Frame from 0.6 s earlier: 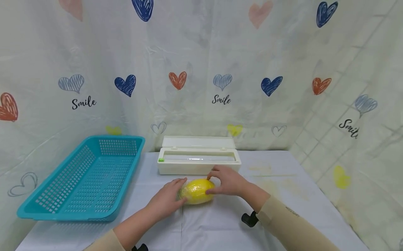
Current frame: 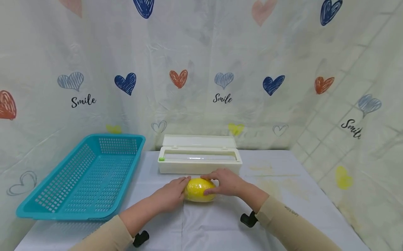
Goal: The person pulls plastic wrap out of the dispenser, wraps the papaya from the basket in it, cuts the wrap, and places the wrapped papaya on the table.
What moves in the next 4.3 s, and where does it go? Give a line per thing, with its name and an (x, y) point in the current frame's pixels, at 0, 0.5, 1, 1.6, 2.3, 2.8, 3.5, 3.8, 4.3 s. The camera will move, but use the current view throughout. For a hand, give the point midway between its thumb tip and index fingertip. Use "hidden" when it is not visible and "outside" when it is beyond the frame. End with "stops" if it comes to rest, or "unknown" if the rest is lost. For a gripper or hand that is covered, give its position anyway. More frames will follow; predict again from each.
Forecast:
left hand: (193, 186) (197, 189) (192, 183) (198, 191) (198, 188) (199, 221) (201, 215) (201, 210) (198, 203)
right hand: (207, 187) (208, 188) (210, 189) (214, 187) (217, 191) (227, 215) (216, 218) (213, 214) (214, 203)

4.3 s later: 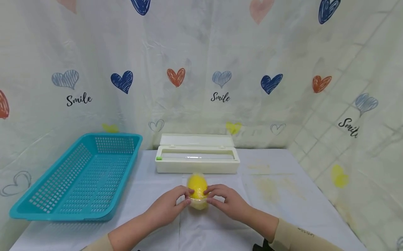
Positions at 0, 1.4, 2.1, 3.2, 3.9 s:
left hand: (196, 203) (199, 191) (196, 193) (201, 191) (196, 188)
right hand: (212, 203) (210, 197) (208, 194) stops

